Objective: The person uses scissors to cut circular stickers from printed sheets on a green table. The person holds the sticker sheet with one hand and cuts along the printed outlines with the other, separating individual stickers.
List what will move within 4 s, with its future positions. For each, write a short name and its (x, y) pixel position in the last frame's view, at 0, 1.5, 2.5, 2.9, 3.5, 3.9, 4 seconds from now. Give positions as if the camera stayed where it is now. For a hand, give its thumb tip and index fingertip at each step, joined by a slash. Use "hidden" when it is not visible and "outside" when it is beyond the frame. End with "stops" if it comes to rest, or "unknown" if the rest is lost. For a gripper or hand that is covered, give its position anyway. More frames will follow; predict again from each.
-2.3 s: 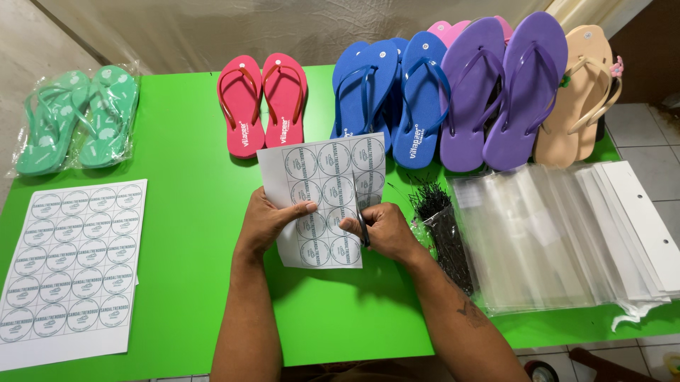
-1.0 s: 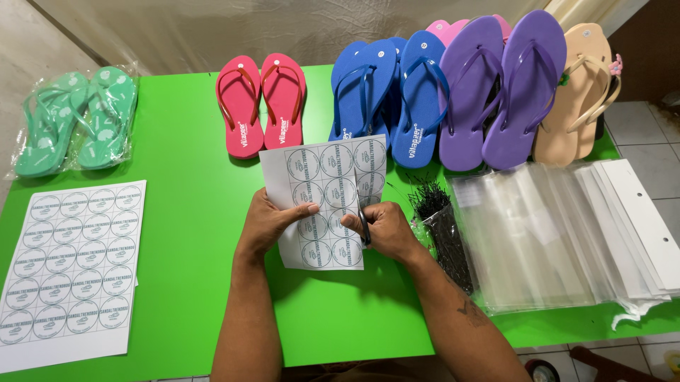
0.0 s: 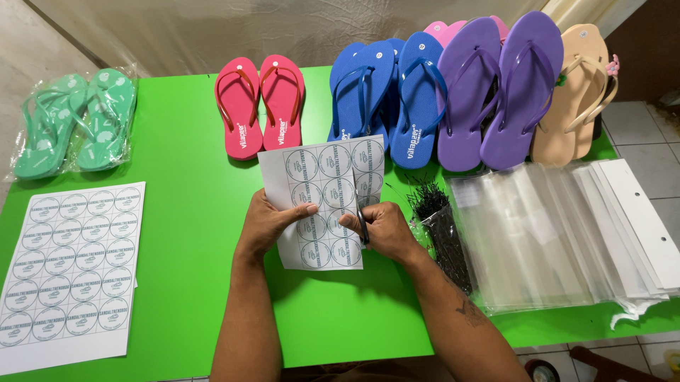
white sheet of round stickers: (321, 202) (322, 220) stops

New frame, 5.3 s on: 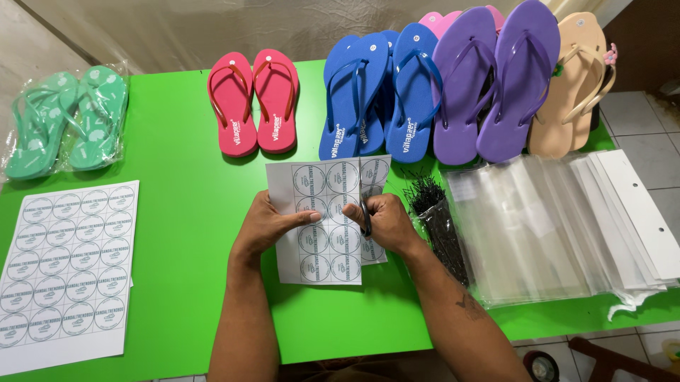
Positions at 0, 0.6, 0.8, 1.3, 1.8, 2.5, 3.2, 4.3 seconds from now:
white sheet of round stickers: (318, 221) (317, 221) (315, 221) (309, 213) (215, 203) (225, 235) stops
black-handled scissors: (363, 206) (362, 206) (362, 205) (367, 201) (388, 189) (414, 183) (425, 183) (397, 184)
strip of four round stickers: hidden hidden hidden (362, 226) (362, 226) (362, 226) (337, 183) (319, 184)
left hand: (318, 218)/(311, 201) (317, 218)/(311, 199) (316, 218)/(309, 199) (307, 206)/(299, 186) (210, 194)/(193, 176) (286, 177)/(277, 176) (300, 166)/(302, 172) (340, 191)/(340, 188)
right hand: (344, 210)/(364, 231) (343, 211)/(364, 231) (343, 210)/(363, 231) (349, 203)/(359, 223) (375, 194)/(364, 209) (409, 176)/(379, 186) (415, 182)/(392, 168) (368, 188)/(387, 174)

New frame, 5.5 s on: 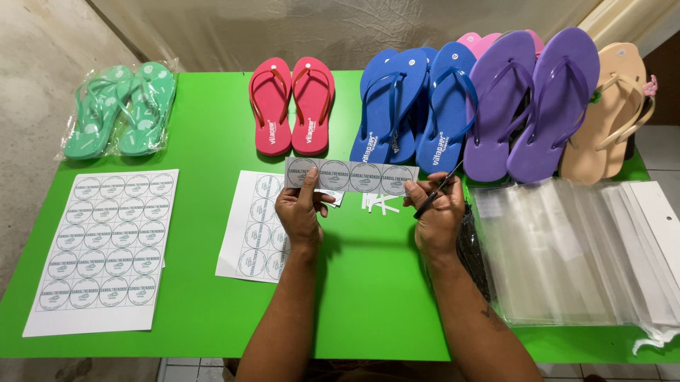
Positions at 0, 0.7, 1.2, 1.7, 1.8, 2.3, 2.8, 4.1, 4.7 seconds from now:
black-handled scissors: (438, 190) (440, 189) (438, 190) (439, 191) (438, 191) (425, 197) (426, 196) (378, 221) (379, 220)
strip of four round stickers: (352, 177) (352, 175) (352, 175) (352, 175) (351, 175) (350, 187) (342, 185) (326, 183) (327, 183)
left hand: (311, 172)/(317, 179) (306, 171)/(315, 183) (299, 171)/(312, 188) (299, 171)/(312, 186) (298, 170)/(314, 185) (378, 196)/(378, 195) (365, 185)/(369, 196) (358, 184)/(362, 183) (359, 184)/(364, 184)
right hand: (411, 186)/(431, 177) (414, 183)/(434, 176) (414, 183)/(434, 176) (414, 183)/(434, 177) (413, 184)/(433, 177) (401, 192)/(418, 181) (402, 191)/(419, 178) (366, 226)/(369, 242) (368, 224)/(371, 242)

